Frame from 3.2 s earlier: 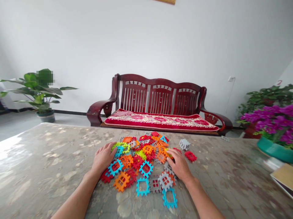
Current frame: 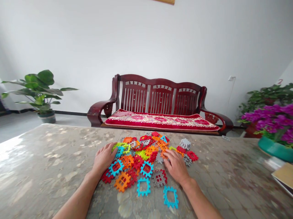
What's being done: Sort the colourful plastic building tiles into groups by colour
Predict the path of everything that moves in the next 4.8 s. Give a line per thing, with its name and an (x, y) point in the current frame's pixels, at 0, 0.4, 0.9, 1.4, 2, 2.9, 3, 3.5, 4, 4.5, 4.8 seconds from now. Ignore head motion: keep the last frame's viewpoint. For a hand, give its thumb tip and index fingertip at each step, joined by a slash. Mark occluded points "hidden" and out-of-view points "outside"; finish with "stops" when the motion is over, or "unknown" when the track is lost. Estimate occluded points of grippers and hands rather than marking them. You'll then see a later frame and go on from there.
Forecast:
red plastic tile: (181, 150) (181, 150) (181, 150) (178, 149) (177, 148) (177, 148) (177, 148) (177, 148) (177, 148) (174, 145) (175, 147)
light grey window tile: hidden hidden hidden (172, 162) (172, 179) stops
lime green frame tile: (173, 148) (173, 148) (173, 148) (170, 151) (162, 155) stops
right hand: (165, 159)/(162, 155) (165, 159)/(163, 154) (170, 154)/(166, 151) (175, 154)/(171, 149) (188, 156)/(184, 147) (185, 155)/(180, 149) (185, 157)/(180, 150) (183, 154)/(178, 148) (181, 153)/(177, 148) (175, 147)/(175, 146) (176, 148)/(175, 147)

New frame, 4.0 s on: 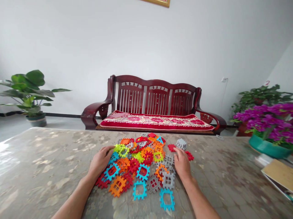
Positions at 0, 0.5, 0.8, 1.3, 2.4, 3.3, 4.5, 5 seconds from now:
red plastic tile: (172, 148) (170, 146) (170, 148) (187, 154) (185, 153) stops
blue triangular tile: (160, 140) (160, 140) (160, 140) (160, 140) (160, 140) (160, 140) (158, 138) (153, 144)
right hand: (176, 154)/(173, 148) (171, 148)/(171, 147) (172, 149)/(171, 148) (188, 156)/(188, 149) (190, 151)/(193, 148) (187, 152)/(184, 150) (161, 140)/(160, 136) (161, 144)/(160, 139)

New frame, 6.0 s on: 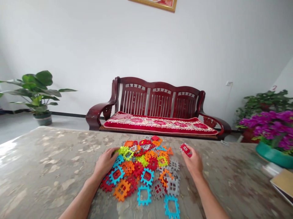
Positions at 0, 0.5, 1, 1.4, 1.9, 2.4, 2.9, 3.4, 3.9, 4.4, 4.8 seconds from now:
red frame tile: (186, 150) (191, 158) (191, 158) (192, 159) (192, 159) (192, 159) hidden hidden hidden hidden hidden
solid red tile: (155, 138) (155, 138) (155, 138) (155, 138) (154, 138) (157, 141) (185, 150) (191, 156) stops
right hand: (184, 152)/(186, 146) (190, 158)/(196, 153) (189, 158)/(196, 152) (171, 146)/(170, 141) (154, 140)/(154, 134) (157, 145)/(156, 139) (182, 153)/(183, 145) (191, 159)/(193, 150) (191, 160)/(194, 154) (190, 159)/(195, 153) (193, 160)/(196, 150)

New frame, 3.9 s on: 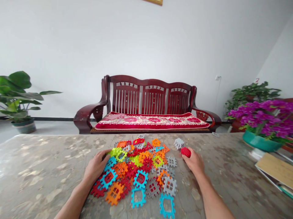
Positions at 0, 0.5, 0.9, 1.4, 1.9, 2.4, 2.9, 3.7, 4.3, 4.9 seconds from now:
red window tile: (147, 165) (147, 165) (147, 165) (147, 163) (154, 157) (186, 151) stops
right hand: (185, 154)/(188, 148) (184, 154)/(189, 147) (186, 154)/(189, 144) (153, 164)/(146, 152) (160, 156)/(153, 154) (190, 152)/(188, 149) (190, 153)/(190, 149) (186, 153)/(193, 147) (178, 153)/(175, 148) (161, 172)/(159, 170)

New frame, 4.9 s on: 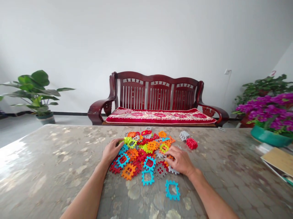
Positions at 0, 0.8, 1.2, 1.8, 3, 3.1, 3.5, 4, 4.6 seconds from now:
solid red tile: hidden (164, 165) (166, 150) (162, 153) (174, 148) (174, 147) (175, 144) (192, 140) (191, 142)
grey window tile: (161, 170) (160, 170) (160, 153) hidden hidden hidden hidden hidden hidden
right hand: (167, 158)/(165, 156) (162, 173)/(161, 164) (166, 152)/(165, 152) (164, 158)/(163, 148) (173, 148)/(174, 142) (171, 150)/(173, 143) (174, 147)/(175, 141) (192, 141)/(195, 137) (189, 143)/(193, 138)

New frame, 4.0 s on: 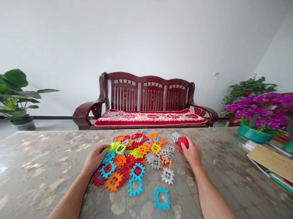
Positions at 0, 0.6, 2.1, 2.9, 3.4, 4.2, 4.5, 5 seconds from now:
red window tile: (137, 171) (137, 171) (137, 171) (137, 168) (151, 150) (152, 147) (151, 148) (170, 137)
blue square frame tile: (137, 171) (137, 171) (137, 171) (136, 169) (151, 154) (151, 158) stops
right hand: (183, 143)/(186, 138) (181, 144)/(184, 139) (179, 143)/(180, 138) (139, 172)/(139, 158) (159, 154)/(151, 147) (153, 152)/(152, 143) (153, 151)/(152, 144) (172, 140)/(174, 134)

